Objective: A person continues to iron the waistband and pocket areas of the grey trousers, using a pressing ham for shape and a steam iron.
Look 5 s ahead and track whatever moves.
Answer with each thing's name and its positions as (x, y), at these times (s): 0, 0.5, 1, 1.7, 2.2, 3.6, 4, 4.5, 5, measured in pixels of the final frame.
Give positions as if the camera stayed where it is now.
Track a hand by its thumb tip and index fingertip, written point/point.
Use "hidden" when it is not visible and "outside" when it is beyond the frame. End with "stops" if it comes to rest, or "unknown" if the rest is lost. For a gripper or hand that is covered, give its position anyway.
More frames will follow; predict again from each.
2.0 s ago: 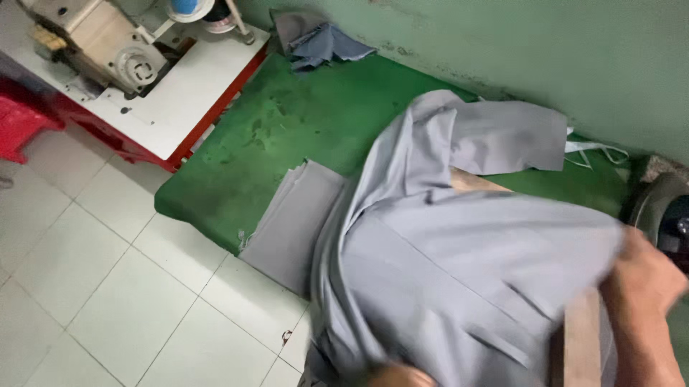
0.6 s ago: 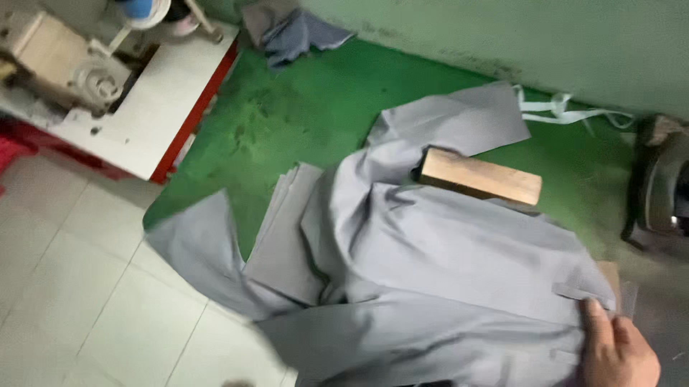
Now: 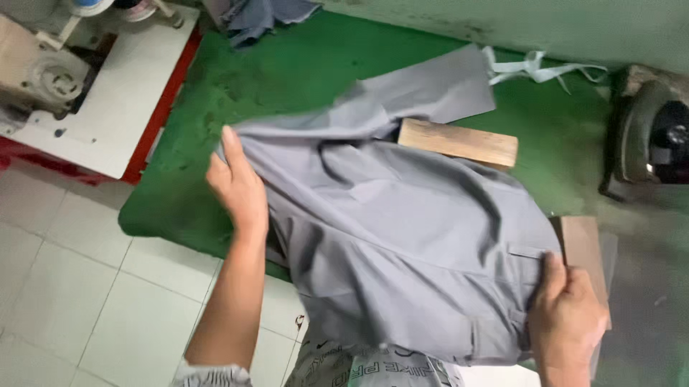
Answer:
grey trousers: (404, 236) (420, 240) (409, 231) (413, 227) (409, 222) (426, 226) (418, 225) (418, 226) (446, 217)
left hand: (238, 139)/(249, 153) (304, 244)/(312, 250) (291, 245)/(290, 235) (402, 293)/(408, 267) (482, 314)/(491, 276) (408, 278)/(412, 243) (307, 248)/(297, 221) (315, 230)/(322, 237) (444, 283)/(451, 243)
right hand: (555, 263)/(560, 290) (591, 268)/(549, 286) (559, 253)/(543, 282) (555, 246)/(551, 291) (537, 267)/(536, 245) (441, 288)/(457, 233) (432, 297)/(466, 227) (432, 298)/(468, 228) (441, 303)/(484, 230)

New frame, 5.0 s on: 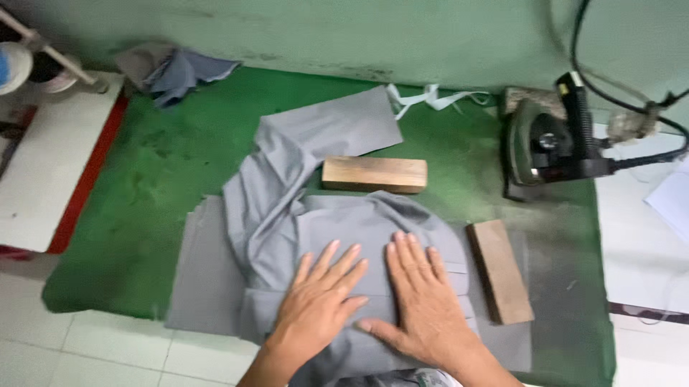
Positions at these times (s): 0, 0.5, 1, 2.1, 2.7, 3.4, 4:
grey trousers: (344, 247) (358, 241) (345, 250) (279, 255) (292, 248) (329, 268) (332, 252)
steam iron: (554, 145) (550, 148) (548, 200) (332, 297) (301, 309) (498, 313) (490, 326)
left hand: (365, 307)/(366, 268) (428, 334)/(418, 274) (420, 334)/(402, 253) (278, 342)/(228, 278) (176, 318)/(193, 287) (321, 323)/(290, 253) (376, 340)/(370, 268)
right hand: (364, 327)/(390, 252) (548, 118)/(581, 121) (560, 179)/(538, 181) (300, 334)/(345, 307) (230, 348)/(282, 306) (498, 300)/(520, 304) (490, 317)/(517, 322)

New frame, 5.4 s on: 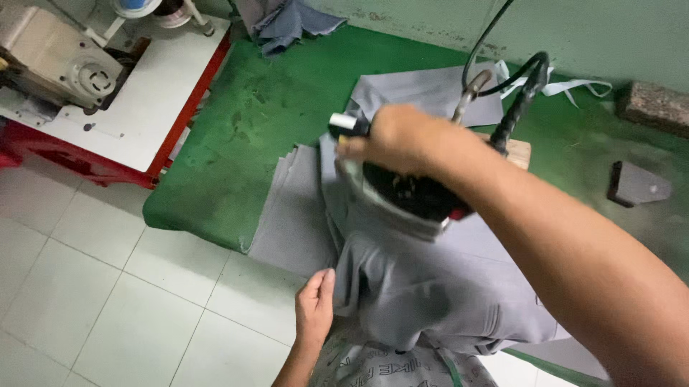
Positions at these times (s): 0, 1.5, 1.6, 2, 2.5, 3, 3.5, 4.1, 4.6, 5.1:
grey trousers: (425, 263) (449, 200) (454, 201) (474, 206) (436, 216) (434, 210) (425, 220) (437, 227) stops
steam iron: (404, 188) (685, 153) (678, 154) stops
darker brown wooden clapper block: (606, 244) (606, 244) (606, 244) (613, 253) (536, 246) (389, 222) (552, 250) (606, 268) (595, 266) (605, 249)
left hand: (332, 281)/(334, 287) (412, 264)/(391, 200) (415, 263)/(393, 200) (436, 240)/(416, 191) (396, 229)/(395, 194) (298, 201)/(327, 183) (410, 245)/(388, 191) (409, 244)/(388, 191) (329, 237)/(322, 219) (322, 235)/(339, 240)
right hand: (335, 156)/(382, 166) outside outside (576, 260)/(615, 233) (538, 310)/(531, 265) (363, 261)/(348, 223) (505, 294)/(504, 253) (563, 272)/(585, 249) (546, 271)/(569, 246) (592, 246)/(583, 255)

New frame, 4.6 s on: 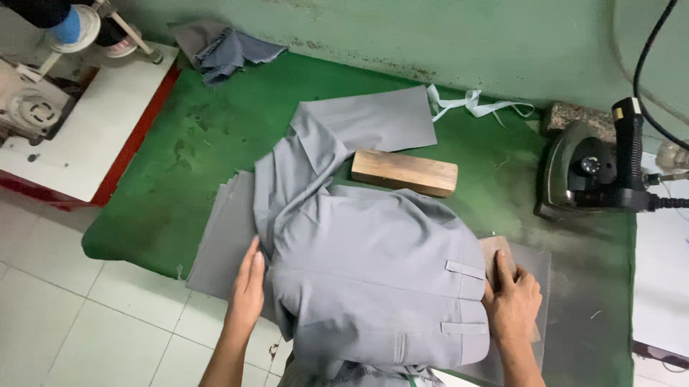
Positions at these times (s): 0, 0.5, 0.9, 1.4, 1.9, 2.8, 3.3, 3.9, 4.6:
grey trousers: (361, 249) (361, 249) (365, 250) (346, 256) (353, 252) (321, 252) (338, 244) stops
darker brown wooden clapper block: (506, 284) (466, 292) stops
left hand: (259, 265)/(258, 246) (252, 264)/(275, 266) (271, 252)/(259, 278) (221, 229)/(222, 253) (241, 282)/(245, 279) (170, 198)/(170, 196) (285, 250)/(286, 225) (233, 261)/(239, 256) (239, 202)/(243, 218)
right hand: (481, 285)/(501, 259) (502, 265)/(499, 272) (499, 282)/(493, 297) (461, 267)/(467, 303) (464, 282)/(463, 308) (463, 245)/(468, 270) (449, 251)/(456, 276) (452, 252)/(466, 272) (453, 254)/(459, 276)

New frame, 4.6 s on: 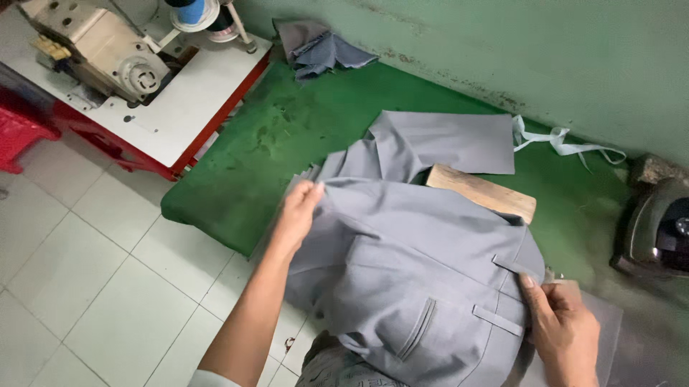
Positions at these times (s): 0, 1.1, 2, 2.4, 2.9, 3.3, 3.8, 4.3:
left hand: (321, 192)/(320, 207) (406, 263)/(393, 237) (467, 308)/(436, 274) (470, 318)/(463, 278) (476, 329)/(467, 279) (465, 315)/(463, 276) (377, 236)/(370, 216) (423, 291)/(421, 246)
right hand: (529, 286)/(529, 310) (518, 280)/(520, 307) (520, 284)/(536, 304) (520, 284)/(534, 303) (524, 284)/(537, 301) (477, 288)/(504, 257) (471, 292)/(505, 260) (471, 292)/(505, 259)

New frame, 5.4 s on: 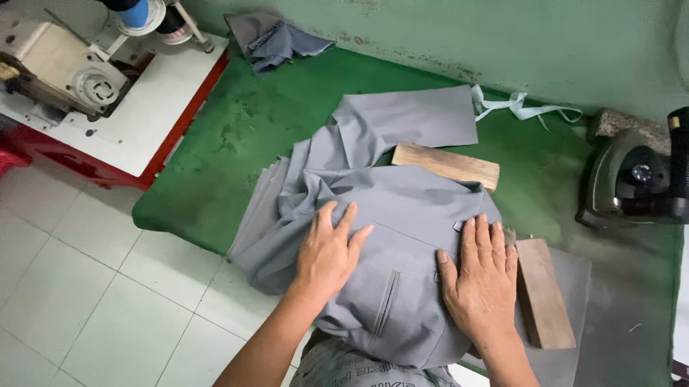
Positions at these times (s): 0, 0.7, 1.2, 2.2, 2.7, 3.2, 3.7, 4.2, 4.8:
left hand: (371, 237)/(353, 210) (360, 251)/(338, 212) (347, 241)/(326, 211) (284, 258)/(283, 253) (266, 269)/(265, 266) (291, 266)/(292, 263) (310, 273)/(314, 272) (311, 274)/(315, 267) (311, 273)/(312, 262)

